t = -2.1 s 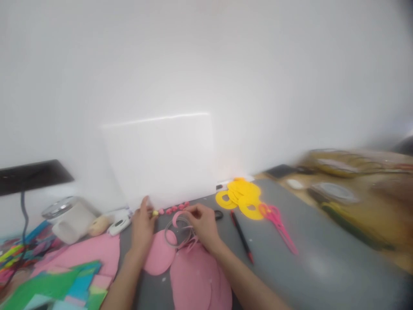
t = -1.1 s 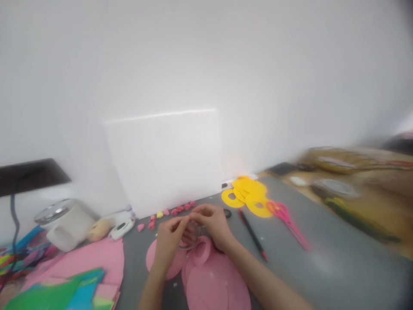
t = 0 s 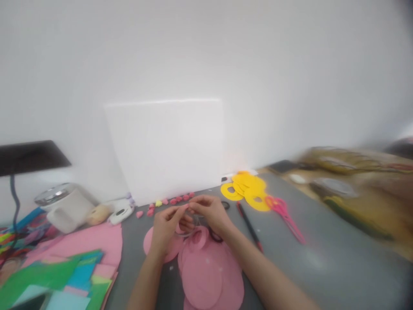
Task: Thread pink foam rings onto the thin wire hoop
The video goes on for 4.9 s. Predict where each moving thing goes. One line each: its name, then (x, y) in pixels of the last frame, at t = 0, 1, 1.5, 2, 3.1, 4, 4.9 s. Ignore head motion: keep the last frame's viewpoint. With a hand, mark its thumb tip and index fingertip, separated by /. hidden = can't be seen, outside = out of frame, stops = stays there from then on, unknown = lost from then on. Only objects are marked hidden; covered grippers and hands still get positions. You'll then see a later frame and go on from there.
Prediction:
pink spiral craft strip: (195, 230) (192, 228) (191, 227) (190, 226) (189, 227) (187, 225) (187, 222)

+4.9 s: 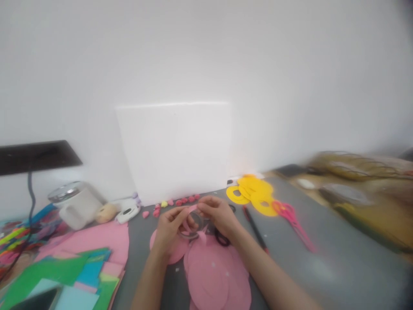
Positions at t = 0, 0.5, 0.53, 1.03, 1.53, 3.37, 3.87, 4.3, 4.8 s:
pink spiral craft strip: (194, 224) (195, 222) (195, 222) (195, 221) (194, 220) (196, 217) (198, 216) (195, 213) (196, 219)
left hand: (189, 209)/(193, 213) (188, 210)/(190, 204) stops

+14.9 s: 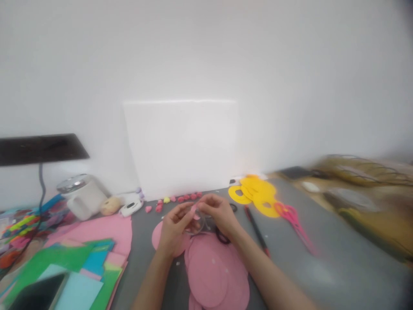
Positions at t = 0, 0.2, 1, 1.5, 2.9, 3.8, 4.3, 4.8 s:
right hand: (199, 205)/(201, 205) (199, 204)/(201, 205) (198, 206)/(199, 204) (198, 205)/(198, 206) (196, 209)/(192, 205) (197, 209)/(198, 209) (196, 209)/(191, 209) (197, 210)/(194, 214)

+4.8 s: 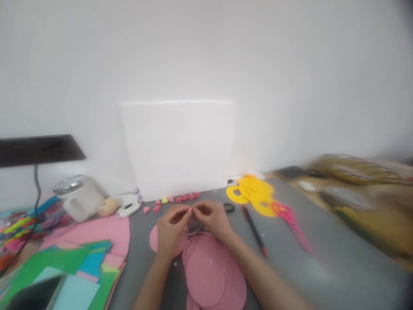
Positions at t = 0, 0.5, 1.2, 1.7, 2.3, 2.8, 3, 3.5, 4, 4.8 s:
pink spiral craft strip: (192, 208) (190, 209) (190, 209) (191, 209) (191, 208) (193, 207) (193, 206) (191, 210) (177, 202) (159, 204)
thin whitish hoop (narrow tape roll): (192, 223) (192, 223) (192, 223) (192, 223) (192, 223) (192, 223) (192, 223) (192, 223) (193, 221) (177, 206)
black-handled scissors: (227, 210) (227, 210) (227, 210) (227, 210) (227, 210) (227, 210) (227, 210) (219, 227) (220, 224) (218, 209)
left hand: (190, 213)/(190, 211) (191, 212)/(189, 208) (191, 211)/(190, 207) (192, 213)/(190, 206) (192, 210)/(190, 204) (192, 212)/(192, 206) (192, 212)/(192, 207) (191, 214)/(196, 210) (180, 208)/(181, 202) (162, 204)/(160, 201)
right hand: (194, 211)/(191, 215) (195, 212)/(192, 217) (194, 211)/(192, 216) (195, 210)/(194, 215) (195, 209)/(194, 214) (196, 211)/(193, 215) (195, 211)/(190, 213) (220, 210)/(210, 202) (221, 211)/(214, 202) (228, 215)/(219, 211)

